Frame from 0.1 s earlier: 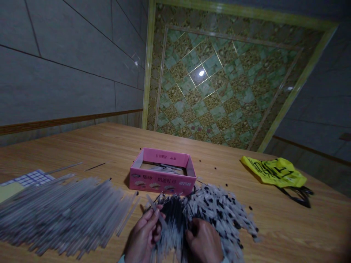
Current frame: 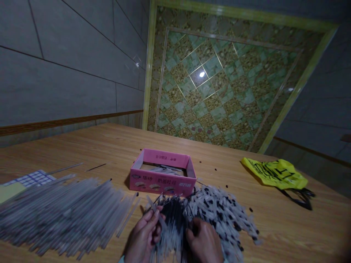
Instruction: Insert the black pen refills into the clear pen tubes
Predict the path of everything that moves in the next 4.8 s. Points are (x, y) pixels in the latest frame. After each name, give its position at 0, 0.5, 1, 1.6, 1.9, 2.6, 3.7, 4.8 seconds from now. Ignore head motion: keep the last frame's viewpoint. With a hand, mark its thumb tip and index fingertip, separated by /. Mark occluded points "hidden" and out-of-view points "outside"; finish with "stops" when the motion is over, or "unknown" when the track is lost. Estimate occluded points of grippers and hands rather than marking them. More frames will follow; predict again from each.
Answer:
black pen refill: (186, 224) (178, 229) (167, 236) hidden hidden hidden hidden hidden
left hand: (159, 211)/(160, 208) (152, 208)/(154, 204) (156, 209)/(158, 205) (156, 215)/(157, 212) (153, 214)/(155, 210) (160, 216)/(161, 213) (163, 216)/(162, 212) (160, 215)/(159, 210)

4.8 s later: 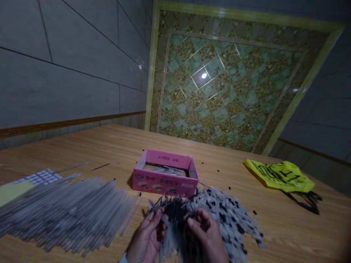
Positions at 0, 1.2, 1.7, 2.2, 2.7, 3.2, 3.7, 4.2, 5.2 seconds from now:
small pen tip: (186, 217) (179, 224) (179, 224) (179, 224) (179, 224) (178, 224) stops
left hand: (163, 214)/(161, 210) (165, 215)/(161, 211) (164, 215)/(162, 212) (165, 214)/(162, 212) (165, 213)/(162, 213) (167, 214)/(164, 214) (167, 215)/(164, 215) (168, 217)/(166, 217) (168, 215)/(166, 217)
right hand: (190, 219)/(191, 218) (183, 228)/(180, 223) (181, 227)/(183, 224) (180, 229)/(181, 226) (180, 228)/(181, 226) (180, 228)/(180, 226) (182, 228)/(181, 226) (183, 225)/(180, 238) (182, 227)/(180, 243)

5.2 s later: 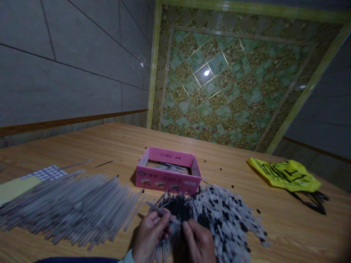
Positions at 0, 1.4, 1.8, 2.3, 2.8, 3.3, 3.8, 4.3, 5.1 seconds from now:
small pen tip: (183, 224) (171, 236) (168, 240) hidden hidden hidden hidden hidden hidden
translucent pen cap: hidden hidden hidden (204, 209) (190, 213) (188, 217) (188, 221) (182, 224) (181, 223)
left hand: (171, 212)/(169, 214) (167, 211)/(171, 211) (171, 212)/(171, 202) (172, 216)/(170, 207) (159, 206)/(164, 206) (159, 206)/(163, 206) (168, 211)/(167, 209) (168, 213)/(166, 215) (168, 211)/(169, 215)
right hand: (185, 225)/(183, 240) (196, 216)/(193, 222) (212, 221)/(198, 207) (203, 212)/(202, 208) (193, 215)/(195, 211) (188, 220)/(191, 216) (186, 223)/(187, 218) (182, 225)/(184, 226) (181, 223)/(182, 224)

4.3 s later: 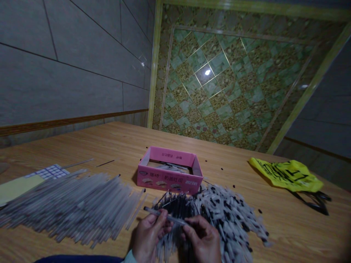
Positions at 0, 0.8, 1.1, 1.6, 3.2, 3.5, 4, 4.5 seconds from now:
translucent pen cap: (184, 224) (183, 222) (181, 216) hidden hidden hidden hidden hidden
clear pen tube: (135, 212) (135, 212) (135, 212) (135, 212) (169, 210) (168, 214) (164, 210) (163, 208)
left hand: (169, 212)/(168, 214) (170, 210)/(171, 214) (166, 206)/(168, 210) (157, 205)/(167, 220) (168, 211)/(175, 214) (170, 212)/(173, 212) (168, 210)/(171, 211) (167, 209)/(170, 208)
right hand: (184, 224)/(186, 225) (183, 222)/(184, 223) (186, 217)/(185, 214) (190, 164)/(189, 162) (181, 229)/(176, 221) (182, 236)/(176, 224) (208, 218)/(203, 215) (209, 222)/(206, 223)

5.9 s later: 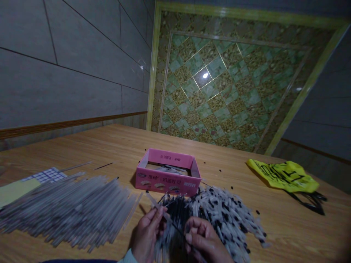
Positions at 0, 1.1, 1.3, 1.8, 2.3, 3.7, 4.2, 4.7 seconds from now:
clear pen tube: (158, 207) (155, 208) (156, 208) (158, 209) (159, 210) (163, 214) stops
small pen tip: hidden hidden hidden (198, 217) (182, 226) stops
left hand: (164, 209)/(167, 210) (155, 212)/(154, 206) (157, 211)/(156, 206) (163, 211)/(161, 209) (166, 211)/(166, 210) (171, 214)/(170, 217) stops
right hand: (188, 236)/(189, 235) (206, 225)/(200, 224) (206, 226)/(200, 224) (200, 219)/(198, 220) (184, 232)/(185, 226) (182, 229)/(183, 231) (185, 225)/(184, 237) (184, 225)/(184, 235)

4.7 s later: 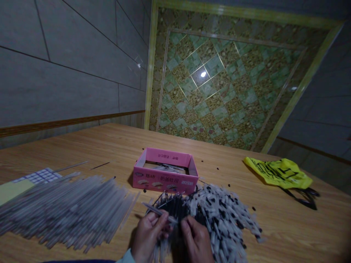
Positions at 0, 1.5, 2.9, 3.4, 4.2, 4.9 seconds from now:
clear pen tube: (161, 213) (160, 213) (163, 212) (166, 216) (167, 202) (173, 214)
small pen tip: (180, 224) (177, 224) (175, 228) (167, 243) hidden hidden
left hand: (168, 214)/(167, 215) (167, 212)/(167, 216) (169, 213)/(170, 217) (169, 213)/(171, 209) (165, 213)/(169, 206) (162, 217)/(171, 210)
right hand: (181, 223)/(182, 233) (179, 228)/(178, 234) (177, 227)/(178, 241) (198, 209)/(194, 205) (193, 211)/(192, 204) (194, 214)/(192, 210)

